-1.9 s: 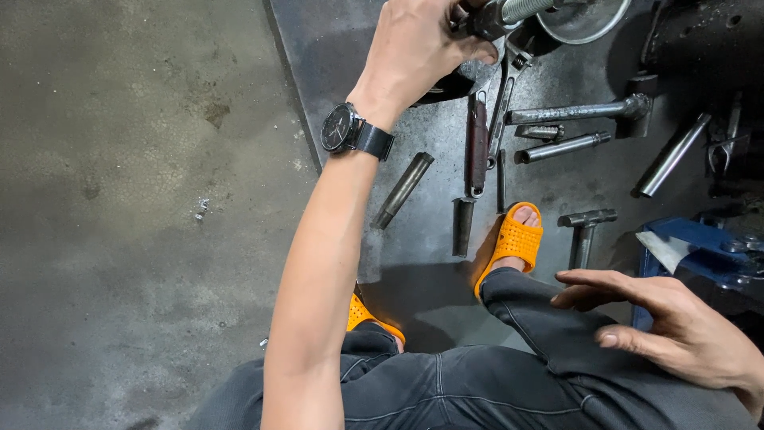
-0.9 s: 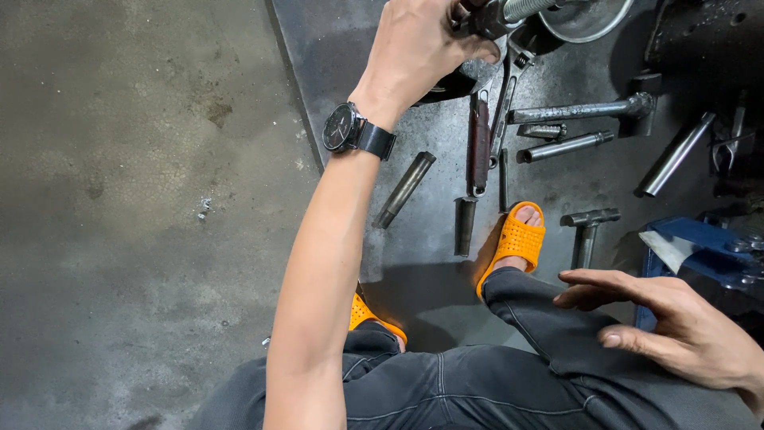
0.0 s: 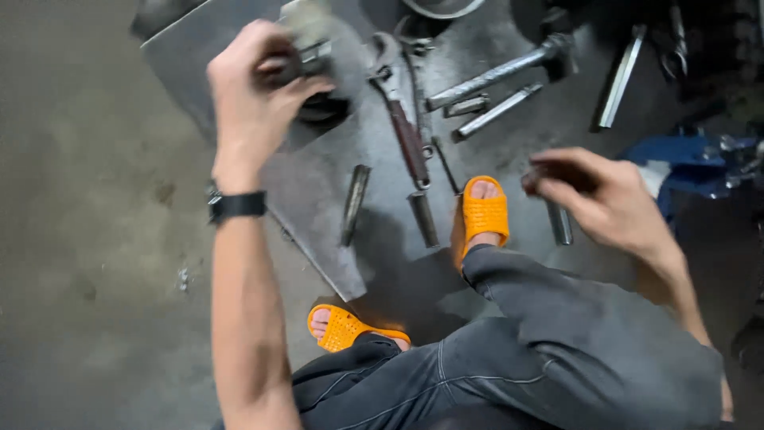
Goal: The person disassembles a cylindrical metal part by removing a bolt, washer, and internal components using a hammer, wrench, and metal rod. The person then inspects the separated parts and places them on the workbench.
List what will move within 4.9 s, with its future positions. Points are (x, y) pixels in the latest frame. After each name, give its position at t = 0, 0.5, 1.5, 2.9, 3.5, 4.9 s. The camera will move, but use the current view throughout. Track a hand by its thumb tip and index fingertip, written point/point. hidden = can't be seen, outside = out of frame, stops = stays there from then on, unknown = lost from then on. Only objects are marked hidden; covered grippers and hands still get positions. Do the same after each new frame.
dark steel punch rod: (355, 205) (355, 205) (400, 172) (353, 113) (383, 204) (390, 150)
left hand: (334, 81)/(296, 52) (342, 76)/(314, 19) (336, 86)/(298, 33) (327, 82)/(301, 43) (337, 83)/(303, 35) (322, 87)/(293, 44)
right hand: (541, 189)/(530, 165) (536, 156)/(536, 142) (390, 185)/(381, 166) (353, 123)/(356, 93) (368, 186)/(387, 186) (391, 152)/(391, 141)

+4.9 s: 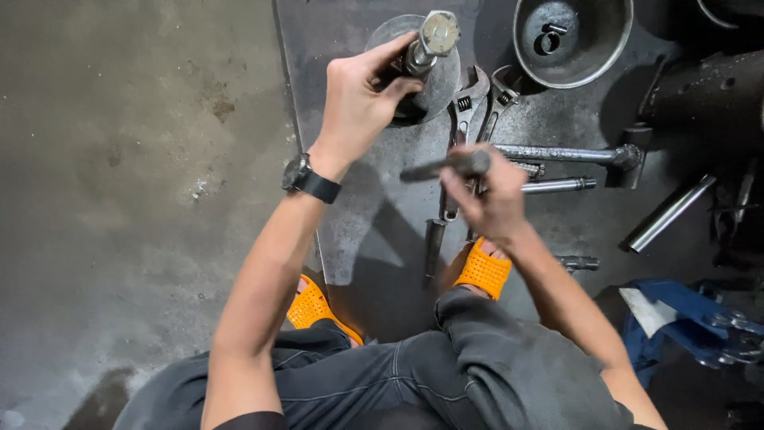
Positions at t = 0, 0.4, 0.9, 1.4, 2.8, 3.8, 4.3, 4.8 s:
steel puller tool with large hex bolt: (424, 54) (422, 60) (421, 49) (417, 47) (426, 40) (405, 54) (403, 61) (411, 58)
dark steel punch rod: (445, 167) (425, 108) (415, 99) (383, 96) (391, 103) (378, 102) (381, 105) (386, 101)
small T-shaped steel hammer: (573, 266) (573, 266) (573, 266) (573, 266) (573, 266) (573, 266) (571, 272) (567, 284)
left hand: (418, 83)/(416, 35) (398, 124)/(408, 36) (415, 102)/(396, 45) (416, 89)/(403, 56) (420, 93)/(398, 45) (410, 81)/(396, 65) (415, 78)/(405, 52) (420, 77)/(410, 63)
right hand: (446, 169)/(451, 160) (418, 117)/(436, 94) (420, 112)/(429, 89) (418, 52)/(423, 20) (432, 53)/(440, 9) (527, 72)/(541, 30) (577, 272)/(591, 267) (564, 268)/(566, 271)

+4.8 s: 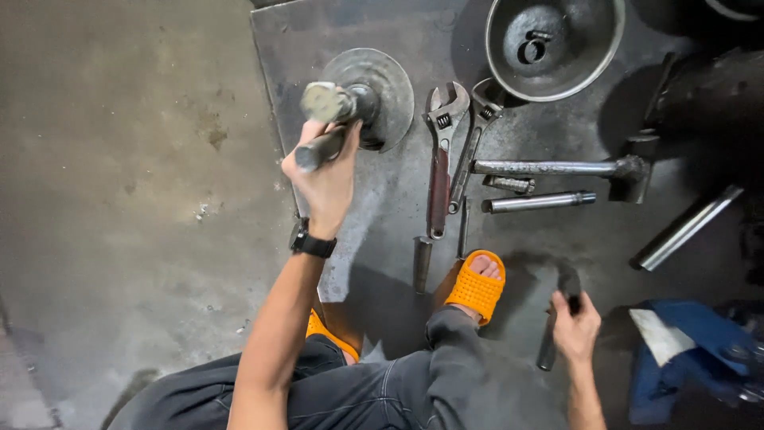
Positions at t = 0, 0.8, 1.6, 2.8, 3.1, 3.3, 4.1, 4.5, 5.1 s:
steel puller tool with large hex bolt: (344, 105) (366, 88) (366, 99) (354, 95) (326, 112) (328, 102) (329, 100) (331, 101) (322, 94)
dark steel punch rod: (322, 148) (344, 140) (347, 136) (323, 120) (275, 131) (260, 138) (339, 159) (352, 155) (348, 150)
small T-shaped steel hammer: (561, 311) (236, 260) (338, 210) (548, 289) stops
left hand: (357, 122)/(343, 111) (361, 132)/(332, 100) (359, 136)/(336, 98) (345, 124)/(341, 101) (323, 129)/(310, 120) (303, 137)/(293, 128) (347, 128)/(345, 146) (362, 126)/(358, 138) (357, 121)/(356, 133)
right hand: (558, 293)/(561, 296) (352, 253)/(340, 225) (411, 231)/(398, 196) (320, 124)/(326, 82) (310, 121)/(307, 115) (307, 109)/(313, 107) (315, 107)/(322, 94) (323, 108)/(322, 91) (309, 99)/(317, 82)

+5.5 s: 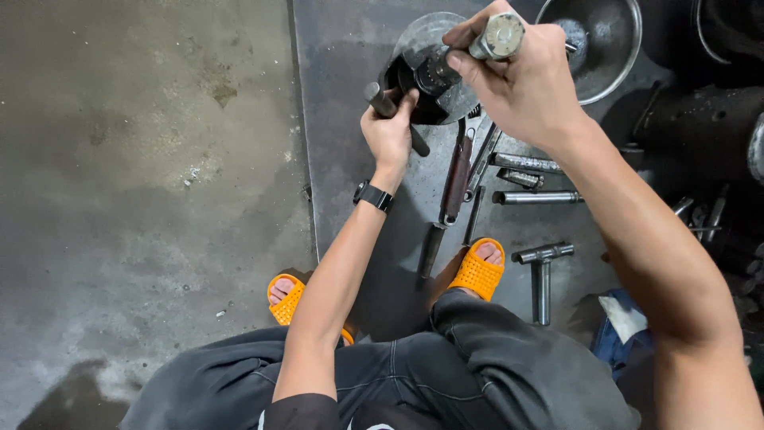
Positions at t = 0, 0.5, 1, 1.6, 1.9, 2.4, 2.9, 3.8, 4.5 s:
steel puller tool with large hex bolt: (466, 54) (474, 52) (479, 46) (474, 45) (477, 46) (480, 46) (468, 51) (492, 38) (464, 73)
dark steel punch rod: (395, 118) (379, 92) (450, 101) (452, 89) (458, 90) (445, 101) (446, 97) (430, 100) (428, 113)
small T-shaped steel hammer: (541, 274) (541, 274) (541, 274) (541, 274) (541, 274) (541, 274) (543, 269) (494, 129) (619, 202)
left hand: (413, 91)/(409, 98) (396, 98)/(388, 72) (443, 93)/(451, 57) (448, 79)/(451, 40) (450, 75)/(457, 37) (446, 79)/(449, 41) (463, 81)/(452, 41) (462, 85)/(458, 41) (472, 94)/(459, 52)
right hand: (450, 54)/(457, 45) (447, 60)/(463, 39) (452, 59)/(462, 15) (453, 59)/(467, 16) (454, 62)/(472, 18) (468, 74)/(493, 11) (525, 292)/(552, 287) (527, 186)/(536, 175) (597, 239)/(603, 257)

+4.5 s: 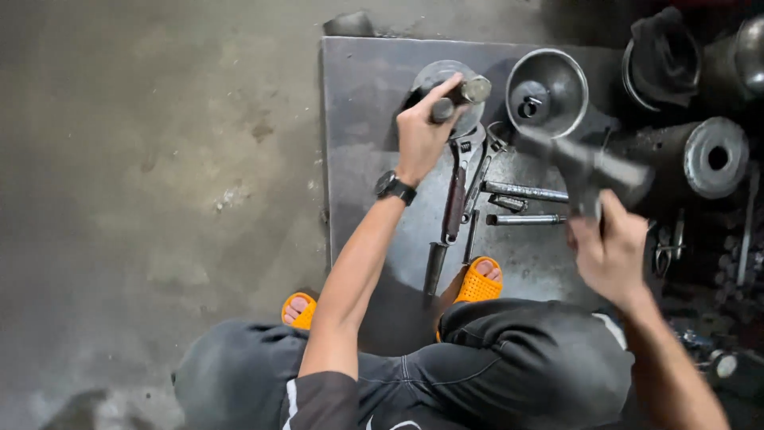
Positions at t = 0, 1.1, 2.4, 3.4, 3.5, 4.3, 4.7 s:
steel puller tool with large hex bolt: (463, 92) (513, 46) (576, 104) (582, 136) (586, 136) (597, 135) (536, 161)
dark steel punch rod: (442, 111) (406, 126) (406, 202) (403, 208) stops
small T-shaped steel hammer: (585, 179) (537, 296) stops
left hand: (469, 108)/(459, 77) (417, 133)/(399, 133) (399, 216)/(396, 208) (442, 98)/(441, 92) (444, 95)/(442, 96) (417, 114)/(412, 104) (400, 112)/(397, 106)
right hand: (574, 214)/(581, 231) (525, 27)/(511, 34) (613, 85)/(576, 96) (597, 142)/(570, 145) (599, 145)/(573, 148) (607, 153)/(580, 155) (528, 169)/(517, 182)

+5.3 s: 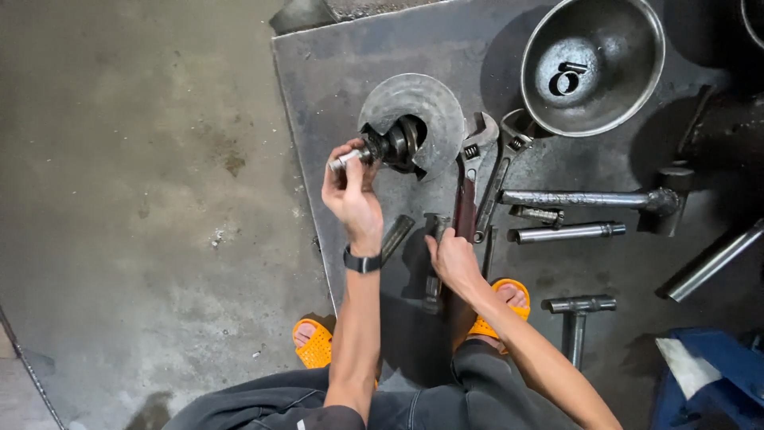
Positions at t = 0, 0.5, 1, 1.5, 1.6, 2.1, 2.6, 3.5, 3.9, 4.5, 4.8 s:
steel puller tool with large hex bolt: (436, 260) (423, 241) (405, 240) (405, 240) (405, 240) (415, 251) (502, 309) (687, 387) outside outside hidden
small crankshaft with gear and bearing: (382, 147) (383, 148) (378, 150) (386, 149) (390, 152) (401, 138) (405, 131) stops
left hand: (351, 158)/(348, 151) (346, 165)/(350, 156) (361, 168)/(356, 163) (395, 156)/(386, 147) (401, 156)/(392, 144) (400, 148)/(399, 125) (391, 186)/(397, 177) (546, 318)/(542, 282) (564, 342)/(557, 291) (549, 346)/(567, 297) (551, 347)/(572, 298)
right hand: (425, 239)/(444, 245) (430, 235)/(450, 242) (391, 202)/(389, 195) (476, 224)/(469, 226) (463, 239)/(459, 238) (417, 257)/(433, 253) (522, 290)/(518, 258) (550, 264)/(519, 239) (577, 294)/(556, 253) (587, 344)/(599, 302) (591, 354)/(607, 309)

